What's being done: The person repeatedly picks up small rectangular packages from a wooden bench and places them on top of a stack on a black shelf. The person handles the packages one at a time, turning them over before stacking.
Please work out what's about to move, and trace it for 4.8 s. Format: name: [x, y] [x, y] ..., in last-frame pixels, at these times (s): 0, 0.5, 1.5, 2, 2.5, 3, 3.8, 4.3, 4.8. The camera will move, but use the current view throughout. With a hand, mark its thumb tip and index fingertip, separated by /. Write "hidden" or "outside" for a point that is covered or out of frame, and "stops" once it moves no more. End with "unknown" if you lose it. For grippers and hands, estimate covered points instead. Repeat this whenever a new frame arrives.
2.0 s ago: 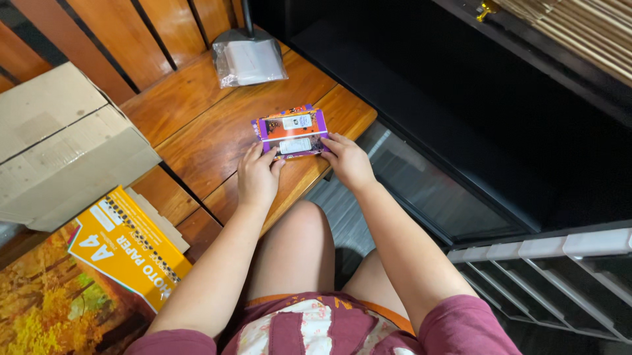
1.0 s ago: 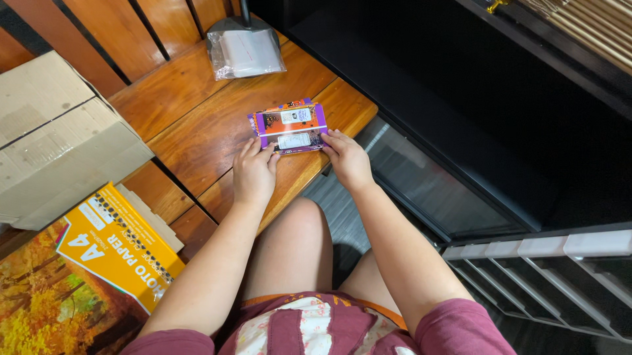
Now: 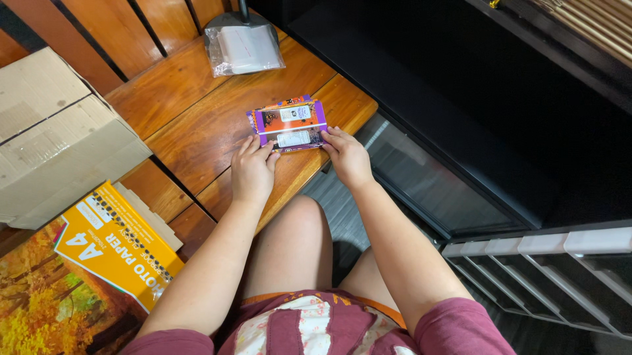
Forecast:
red-orange packet with purple ends: [292, 127] [293, 126] [356, 104] outside hidden outside outside outside outside
left hand: [278, 155]/[273, 142] [276, 152]/[274, 142] [315, 123]/[318, 111] [564, 4]/outside outside outside outside outside [440, 85]/[448, 52]
right hand: [323, 145]/[322, 131] [325, 142]/[322, 131] [407, 127]/[405, 117] outside unknown

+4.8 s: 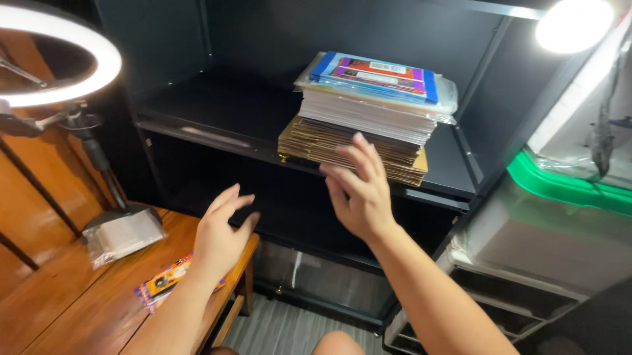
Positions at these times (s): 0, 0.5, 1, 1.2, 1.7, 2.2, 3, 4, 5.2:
left hand: [258, 217]/[254, 197] [173, 308]/[163, 295] [167, 321]/[153, 305] [166, 323]/[154, 309] [167, 319]/[161, 309] [169, 320]/[162, 312] [166, 320]/[161, 308] [166, 319]/[162, 309] [160, 306]/[159, 295]
right hand: [327, 176]/[321, 167] [260, 249]/[257, 244] [216, 291]/[212, 275] [211, 294]/[205, 277] [213, 292]/[207, 279] [212, 288]/[208, 280] [213, 286]/[208, 279] [212, 289]/[207, 277] [213, 274]/[208, 268]

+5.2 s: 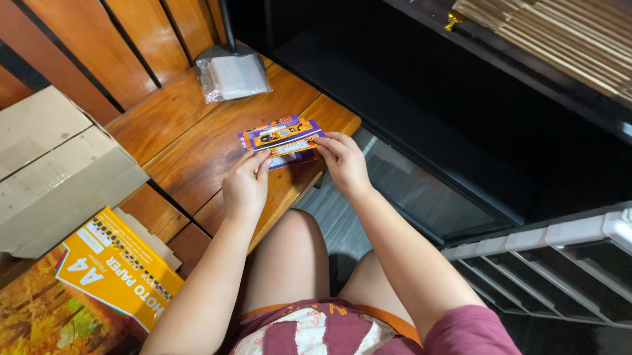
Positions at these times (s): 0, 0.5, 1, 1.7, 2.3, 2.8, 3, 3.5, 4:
yellow-orange packet with purple border: [286, 141] [364, 80] outside outside outside outside outside stops
purple packet with orange ends and white labels: [292, 160] [292, 160] [292, 160] [292, 160] [292, 160] [292, 160] [292, 160] [292, 160] [292, 146]
left hand: [268, 161]/[268, 150] [318, 116]/[326, 98] outside outside outside outside outside [434, 31]/outside [279, 166]/[281, 155]
right hand: [318, 147]/[315, 139] [407, 113]/[409, 98] outside outside outside outside outside outside [364, 125]/[365, 122]

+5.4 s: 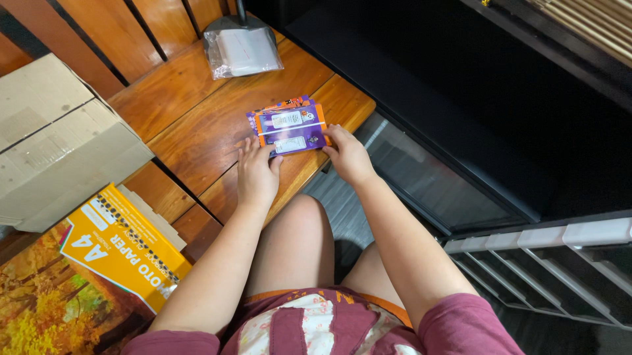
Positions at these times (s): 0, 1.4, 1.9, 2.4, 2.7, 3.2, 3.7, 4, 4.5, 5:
purple packet with orange ends and white labels: [291, 130] [291, 130] [291, 130] [290, 130] [290, 130] [290, 130] [290, 127] [294, 121] [386, 87] outside
left hand: [281, 158]/[274, 146] [273, 156]/[272, 144] [273, 155]/[272, 143] [275, 155]/[271, 143] [275, 156]/[270, 144] [275, 155]/[273, 144] [272, 150]/[271, 139] [276, 140]/[274, 127] [335, 113]/[339, 97] outside
right hand: [323, 148]/[322, 130] [324, 143]/[320, 131] [323, 144]/[319, 130] [323, 144]/[319, 131] [323, 144]/[319, 131] [324, 142]/[320, 131] [324, 137]/[320, 127] [335, 133]/[331, 124] [434, 117]/[434, 104] outside

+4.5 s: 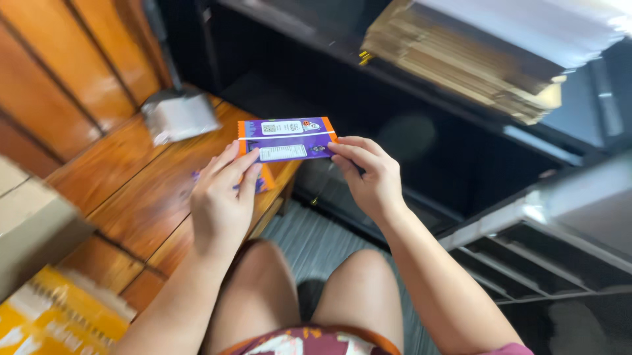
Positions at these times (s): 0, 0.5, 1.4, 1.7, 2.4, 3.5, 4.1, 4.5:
purple packet with orange ends and white labels: [287, 139] [448, 16] outside outside outside outside hidden hidden
purple Halloween cartoon packet with orange ends: [252, 181] [252, 181] [252, 181] [252, 181] [252, 181] [252, 181] [234, 186] [230, 187]
left hand: [256, 164]/[257, 151] [365, 63]/[377, 32] outside outside outside [293, 140]/[298, 127] [224, 211]/[210, 197] [228, 215]/[214, 200]
right hand: [334, 155]/[331, 146] [517, 73]/[521, 54] outside outside outside [395, 106]/[395, 102] [278, 184]/[276, 166] [259, 204]/[259, 176]

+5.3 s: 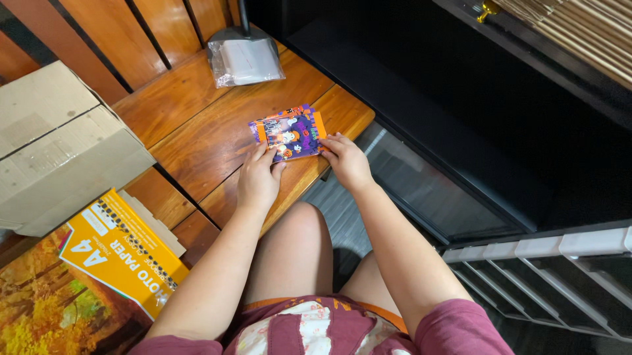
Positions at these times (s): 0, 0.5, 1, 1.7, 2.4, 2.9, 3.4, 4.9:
purple Halloween cartoon packet with orange ends: [291, 136] [291, 138] [292, 137] [292, 137] [292, 137] [292, 137] [292, 137] outside
left hand: [283, 165]/[275, 150] [276, 160]/[274, 148] [280, 161]/[273, 148] [280, 162]/[273, 150] [280, 162]/[274, 149] [280, 162]/[274, 150] [279, 162]/[273, 149] [406, 23]/outside
right hand: [322, 152]/[320, 139] [324, 148]/[320, 143] [326, 149]/[322, 142] [323, 152]/[322, 142] [322, 154]/[323, 142] [323, 153]/[322, 142] [323, 153]/[323, 142] [556, 43]/[571, 20]

